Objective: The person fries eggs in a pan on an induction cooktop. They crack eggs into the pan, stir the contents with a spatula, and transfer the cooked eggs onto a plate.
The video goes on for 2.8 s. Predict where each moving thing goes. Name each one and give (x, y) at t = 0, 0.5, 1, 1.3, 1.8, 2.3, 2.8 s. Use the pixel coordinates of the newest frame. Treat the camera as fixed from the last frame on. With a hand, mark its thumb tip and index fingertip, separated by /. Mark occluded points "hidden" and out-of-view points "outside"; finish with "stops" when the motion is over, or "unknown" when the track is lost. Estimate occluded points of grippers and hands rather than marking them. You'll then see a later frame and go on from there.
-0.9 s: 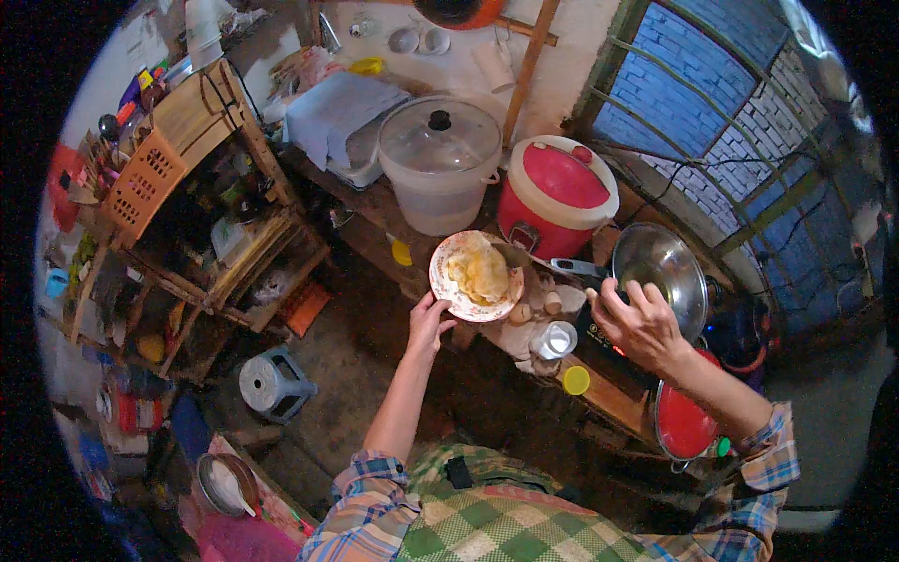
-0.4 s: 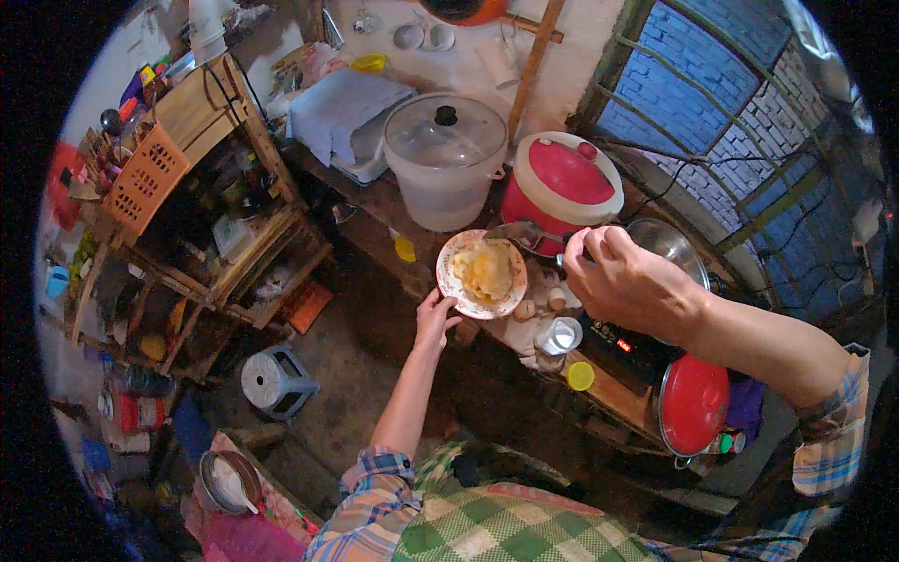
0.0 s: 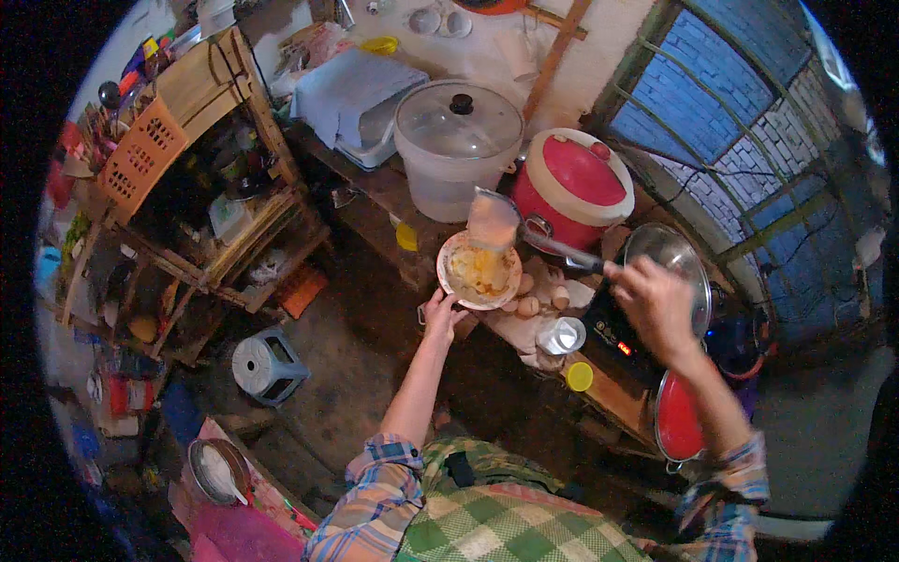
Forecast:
metal spatula with black handle: (541, 240) (496, 289) (518, 317) stops
left hand: (455, 292)/(452, 281) (462, 314)/(456, 304) (494, 519)/(485, 519) outside outside (511, 557)/(507, 555) (506, 558)/(505, 555)
right hand: (617, 295)/(611, 274) (515, 344)/(520, 328) (502, 460)/(490, 450) (533, 521)/(533, 514) (605, 403)/(617, 373) (588, 364)/(608, 330) (608, 372)/(637, 354)

